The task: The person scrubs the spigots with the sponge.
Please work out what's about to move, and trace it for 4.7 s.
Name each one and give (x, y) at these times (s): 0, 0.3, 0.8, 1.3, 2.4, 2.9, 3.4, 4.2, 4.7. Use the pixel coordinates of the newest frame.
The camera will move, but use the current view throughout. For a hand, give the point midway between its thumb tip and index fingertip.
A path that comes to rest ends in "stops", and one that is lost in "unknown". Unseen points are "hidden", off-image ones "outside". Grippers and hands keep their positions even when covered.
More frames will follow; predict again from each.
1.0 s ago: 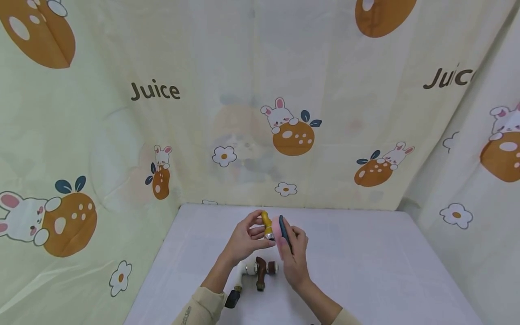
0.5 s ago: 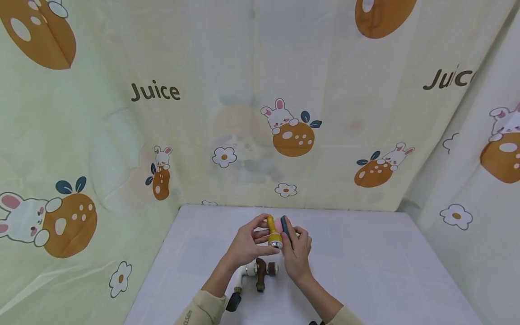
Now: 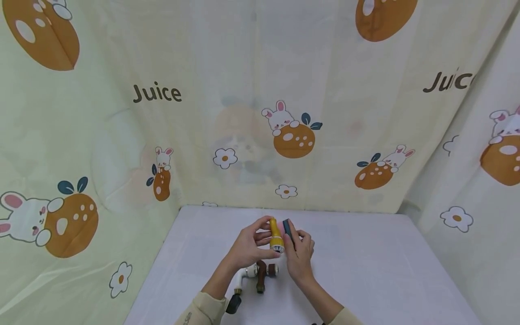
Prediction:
yellow spigot: (275, 237) (276, 237) (277, 237) (276, 232) (266, 225) (269, 231) (263, 224) (273, 226) (273, 239)
pink sponge with dark teal handle: (286, 231) (286, 231) (289, 232) (298, 231) (280, 230) (288, 231) (291, 236) (285, 231) (282, 232)
left hand: (285, 232) (286, 232) (287, 231) (283, 228) (276, 223) (279, 227) (270, 219) (283, 230) (284, 231)
right hand: (294, 225) (295, 226) (297, 225) (307, 225) (290, 228) (291, 227) (303, 227) (293, 223) (289, 226)

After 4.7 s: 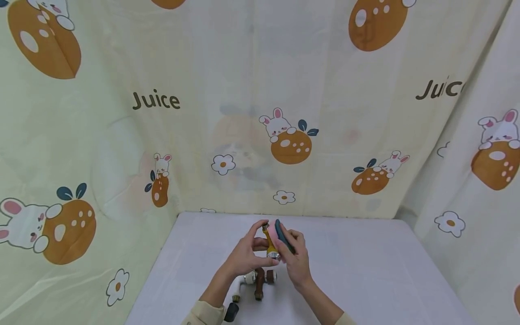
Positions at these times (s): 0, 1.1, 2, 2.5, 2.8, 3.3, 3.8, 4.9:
yellow spigot: (271, 244) (279, 243) (270, 239) (264, 236) (267, 239) (265, 239) (265, 239) (266, 231)
pink sponge with dark teal handle: (279, 237) (284, 233) (291, 238) (283, 242) (286, 239) (285, 240) (285, 240) (294, 239)
left hand: (281, 236) (291, 240) (280, 231) (277, 227) (274, 223) (271, 223) (271, 222) (270, 228)
right hand: (286, 230) (293, 227) (299, 227) (293, 234) (295, 231) (295, 232) (293, 232) (303, 230)

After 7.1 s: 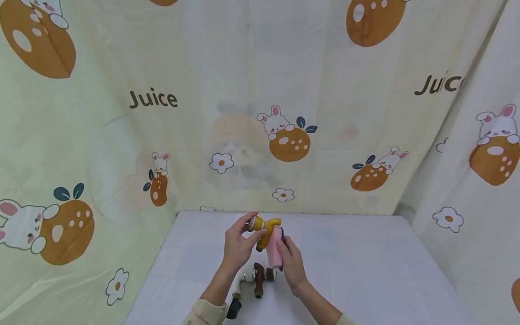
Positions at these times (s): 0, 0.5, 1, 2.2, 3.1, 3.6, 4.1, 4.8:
yellow spigot: (266, 228) (269, 230) (266, 231) (263, 230) (263, 230) (266, 238) (282, 260) (287, 269)
pink sponge with dark teal handle: (275, 246) (277, 248) (276, 246) (278, 244) (276, 248) (289, 245) (309, 240) (309, 242)
left hand: (272, 219) (273, 218) (277, 221) (268, 214) (279, 224) (281, 230) (299, 252) (302, 267)
right hand: (283, 236) (282, 235) (280, 237) (287, 232) (285, 234) (297, 235) (318, 232) (319, 233)

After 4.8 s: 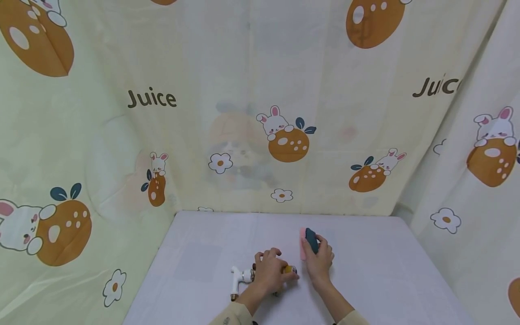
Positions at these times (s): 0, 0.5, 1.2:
left hand: (301, 268) (301, 270) (274, 240)

